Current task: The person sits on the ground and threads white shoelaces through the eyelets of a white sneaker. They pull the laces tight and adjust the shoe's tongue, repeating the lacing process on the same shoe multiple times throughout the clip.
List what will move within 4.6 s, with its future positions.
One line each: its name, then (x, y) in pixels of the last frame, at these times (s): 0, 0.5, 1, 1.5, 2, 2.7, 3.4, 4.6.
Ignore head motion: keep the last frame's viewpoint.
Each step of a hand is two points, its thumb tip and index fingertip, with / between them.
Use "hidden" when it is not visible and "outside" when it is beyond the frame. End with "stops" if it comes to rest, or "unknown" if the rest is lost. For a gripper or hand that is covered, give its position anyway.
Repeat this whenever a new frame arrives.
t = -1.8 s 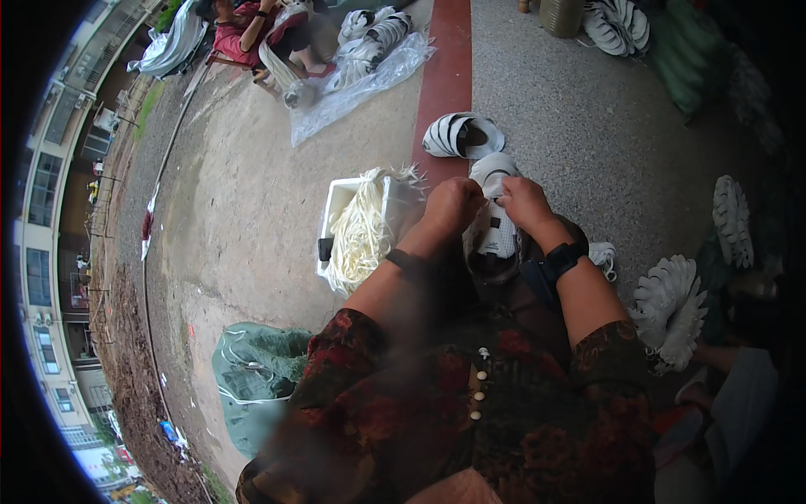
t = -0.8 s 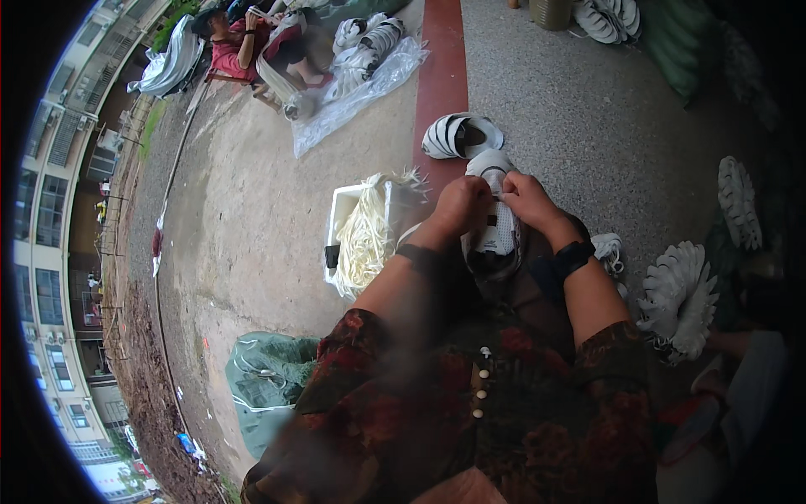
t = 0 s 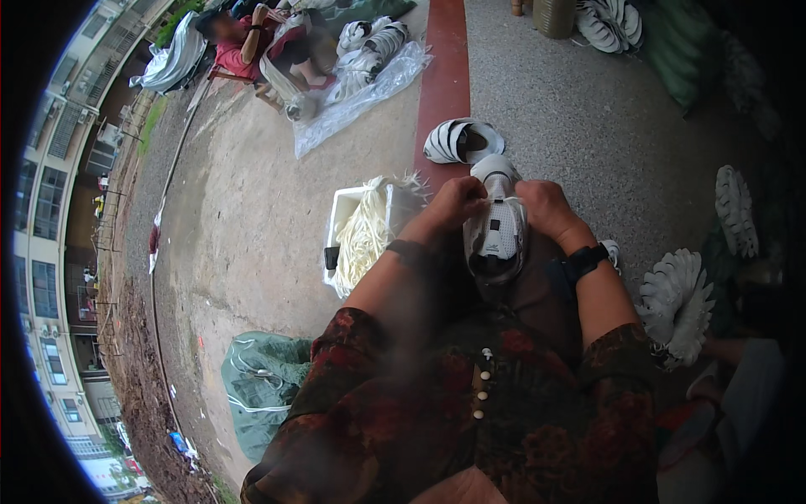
white shoelace: (499, 200) (487, 200) (497, 199) (492, 201) (493, 202) (510, 202) (481, 210) (499, 202)
left hand: (485, 204)/(482, 197) (460, 208)/(457, 200) (434, 209)/(435, 204) (416, 217)/(420, 211) (403, 218)/(404, 213) (341, 227)/(342, 221) (285, 249)/(284, 247) (442, 238)/(440, 247)
right hand: (522, 196)/(523, 195) (516, 201)/(518, 200) (568, 210)/(565, 201) (534, 212)/(531, 207) (535, 206)/(533, 203) (669, 260)/(669, 263) (720, 315)/(717, 322) (553, 239)/(559, 243)

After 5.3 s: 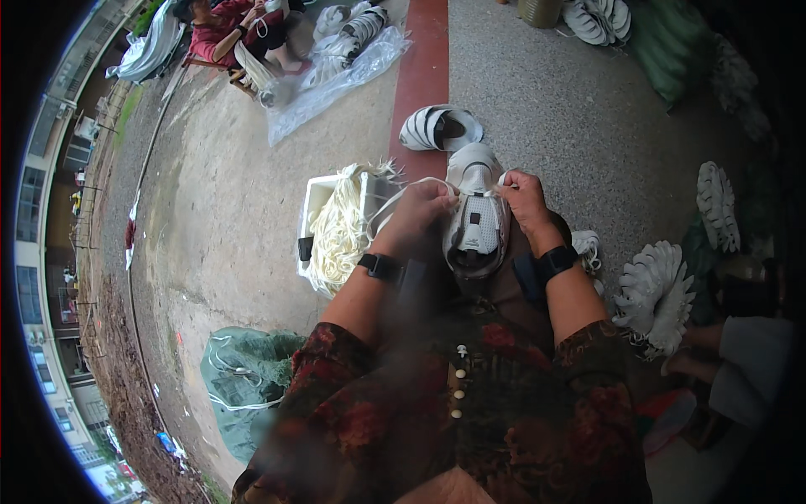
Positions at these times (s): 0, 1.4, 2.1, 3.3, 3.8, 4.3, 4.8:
white shoelace: (469, 192) (444, 193) (446, 196) (409, 198) (405, 192) (466, 184) (491, 199)
left hand: (453, 200)/(451, 204) (483, 207)/(479, 208) (448, 209)/(447, 213) (474, 189)/(465, 189) (469, 197)/(464, 192) (468, 199)/(467, 194) (471, 221)/(463, 213)
right hand: (496, 188)/(503, 192) (494, 202)/(495, 201) (477, 203)/(477, 198) (487, 196)/(481, 190) (475, 196)/(479, 192) (472, 198)/(475, 198) (538, 188)/(535, 195)

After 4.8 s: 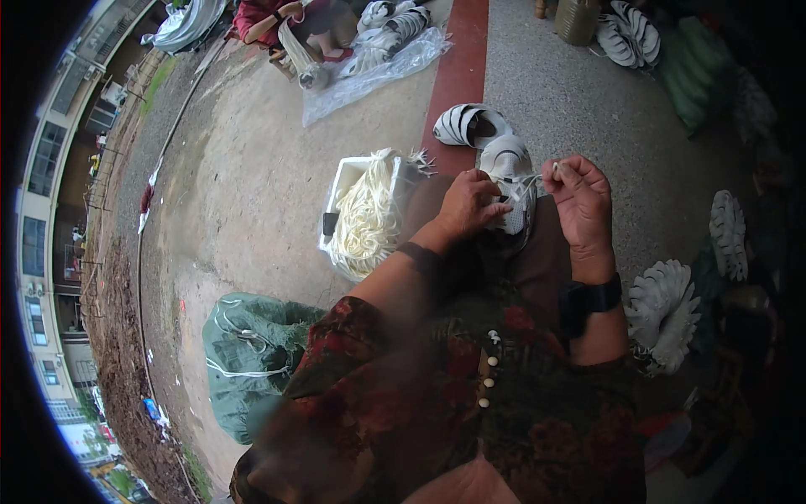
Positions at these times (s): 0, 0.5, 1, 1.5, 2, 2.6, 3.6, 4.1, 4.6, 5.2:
white shoelace: (521, 180) (513, 186) (505, 186) (505, 186) (591, 185) (593, 232) (627, 288) (498, 197) (489, 211) (485, 209)
left hand: (499, 204)/(493, 196) (504, 194)/(501, 192) (503, 187)/(502, 183) (497, 202)/(499, 197) (493, 204)/(495, 197) (501, 176)/(499, 175) (506, 197)/(511, 172) (519, 218)/(510, 222) (514, 219)/(508, 221) (533, 224)/(516, 229)
right hand: (566, 167)/(563, 173) (520, 183)/(516, 181) (508, 194)/(504, 197) (512, 180)/(508, 182) unknown

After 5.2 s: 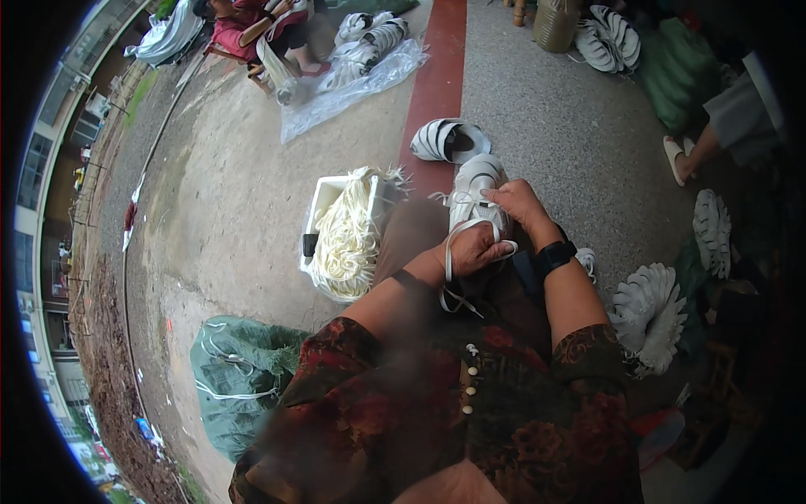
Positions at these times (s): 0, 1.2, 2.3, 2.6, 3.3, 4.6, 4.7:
white shoelace: (461, 231) (490, 293) (492, 240) (498, 235) (438, 226) (476, 209) (479, 207)
left hand: (509, 246)/(492, 250) (504, 305)/(492, 299) (512, 298)/(502, 286) (509, 291)/(499, 282) (372, 222)/(388, 241) (405, 219)/(406, 218) (390, 220)/(391, 220)
right hand: (484, 194)/(495, 207) (502, 216)/(503, 205) (472, 231)/(482, 218) (485, 216)/(488, 207) (507, 213)/(519, 225) (559, 228)/(557, 227) (574, 231)/(571, 230)

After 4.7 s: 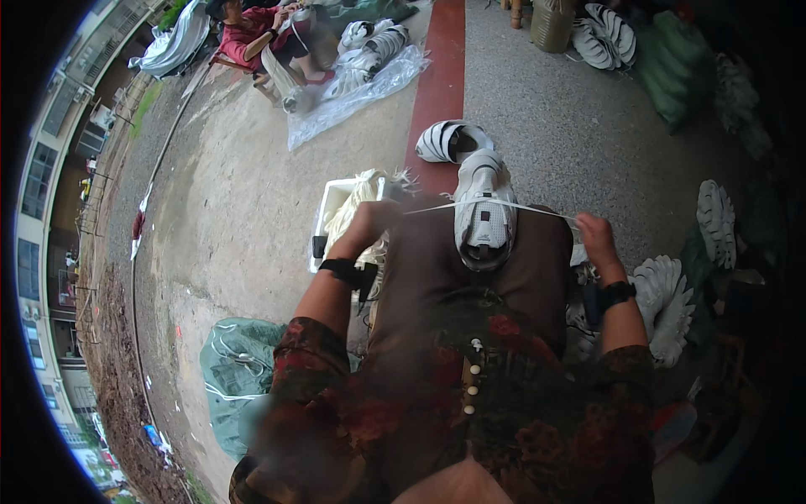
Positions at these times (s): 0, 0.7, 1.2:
left hand: (399, 215)/(400, 215) (277, 287)/(273, 290) (423, 236)/(421, 242)
right hand: (578, 222)/(575, 221) (666, 324)/(667, 330) (555, 259)/(561, 261)

